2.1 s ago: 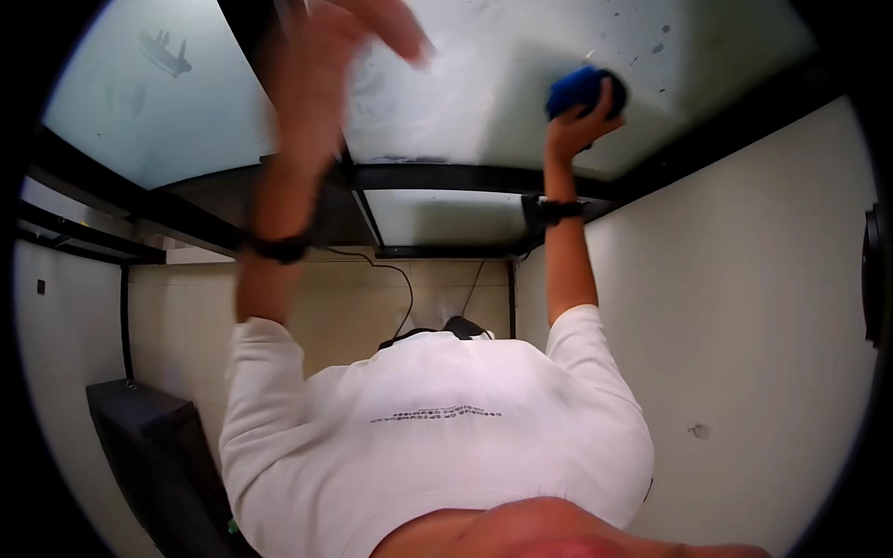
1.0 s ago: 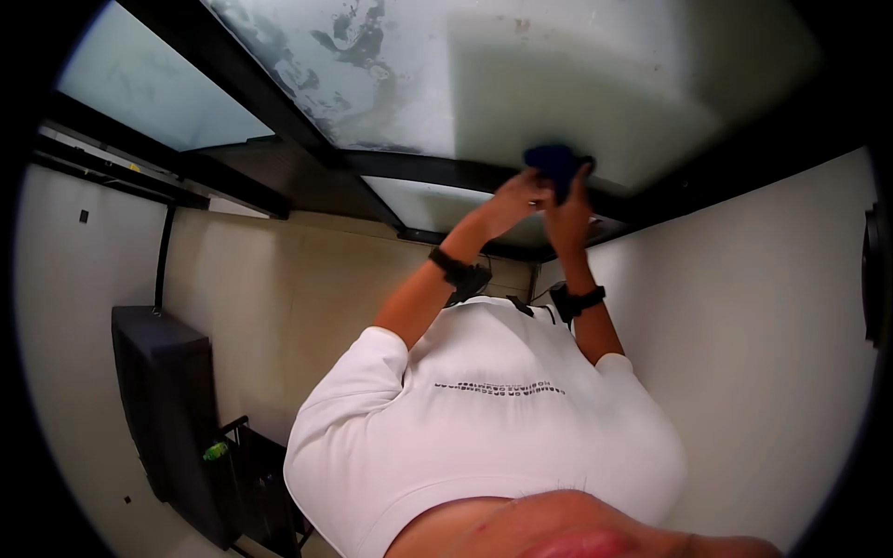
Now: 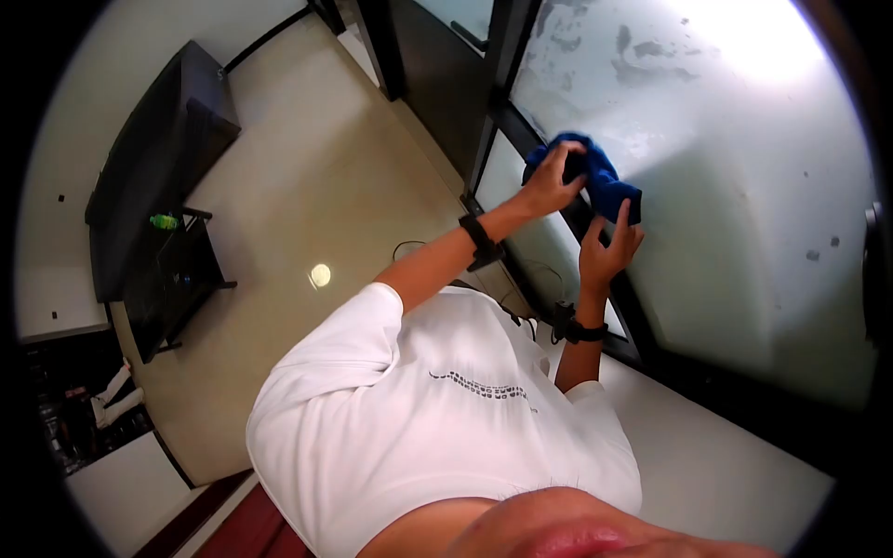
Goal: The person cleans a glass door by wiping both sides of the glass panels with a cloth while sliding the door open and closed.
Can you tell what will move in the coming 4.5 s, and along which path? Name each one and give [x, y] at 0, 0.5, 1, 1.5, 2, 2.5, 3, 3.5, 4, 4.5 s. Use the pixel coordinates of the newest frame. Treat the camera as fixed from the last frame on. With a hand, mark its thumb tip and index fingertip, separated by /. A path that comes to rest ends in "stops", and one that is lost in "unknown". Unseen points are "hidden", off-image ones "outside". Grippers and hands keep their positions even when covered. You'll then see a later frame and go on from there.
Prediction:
blue and grey cloth: [589, 170] outside [443, 8] outside outside outside outside outside outside [438, 93]
left hand: [588, 164]/[585, 133] [485, 24]/outside [464, 28]/[467, 20] outside outside outside outside outside [378, 38]/[407, 20] [418, 85]/[423, 93]
right hand: [604, 209]/[625, 192] [520, 94]/[525, 84] [430, 36]/[444, 43] outside outside outside outside outside outside [438, 97]/[461, 89]

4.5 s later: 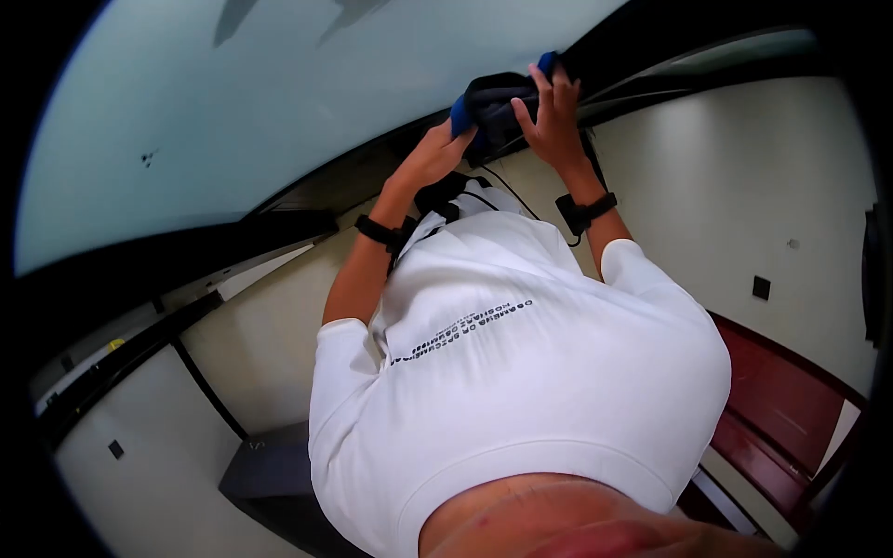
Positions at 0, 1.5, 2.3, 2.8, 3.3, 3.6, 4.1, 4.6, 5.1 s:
blue and grey cloth: [502, 102] [475, 80] outside outside outside outside [283, 85] [500, 299] [484, 225]
left hand: [472, 128]/[472, 128] [482, 90]/[475, 73] outside outside outside outside [429, 21]/[449, 39] [519, 46]/[527, 57] [501, 44]/[508, 52]
right hand: [510, 103]/[524, 69] [484, 43]/[505, 52] outside outside outside outside outside/[232, 32] outside/[338, 29] outside

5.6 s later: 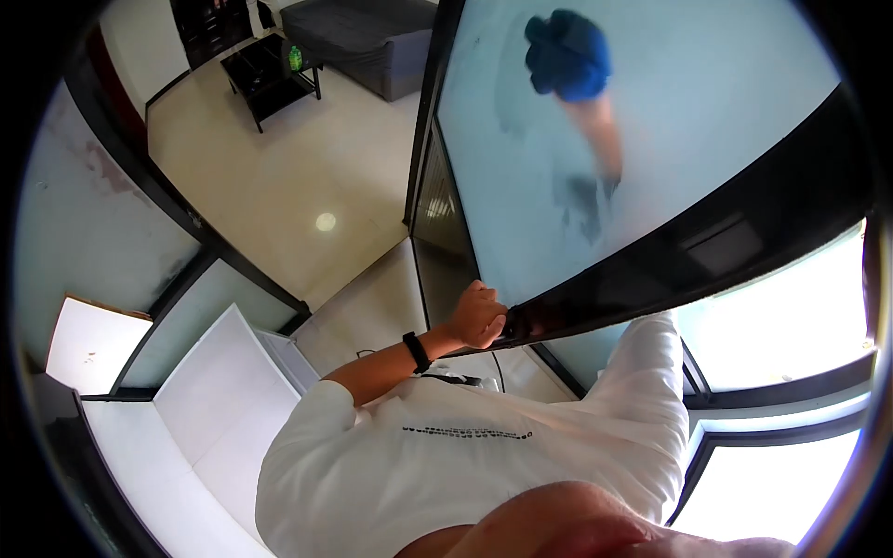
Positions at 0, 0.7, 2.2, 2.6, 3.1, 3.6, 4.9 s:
blue and grey cloth: [567, 56] [661, 121] [525, 273] [633, 341] [565, 305] [530, 244] [467, 61]
black-framed frosted glass door: [579, 167] [579, 167] [579, 167] [579, 167] [545, 208] [577, 192] [560, 174]
left hand: [507, 314]/[488, 320] [500, 314]/[486, 318] [499, 319]/[489, 320] [532, 316]/[516, 319] [549, 328]/[561, 303] [517, 247]/[533, 232] [461, 62]/[461, 45]
right hand: [646, 231]/[638, 212] [655, 284]/[647, 264] [566, 279]/[553, 260] [663, 314]/[672, 287] [568, 310]/[594, 291] [544, 237]/[555, 228] [537, 247]/[544, 260]

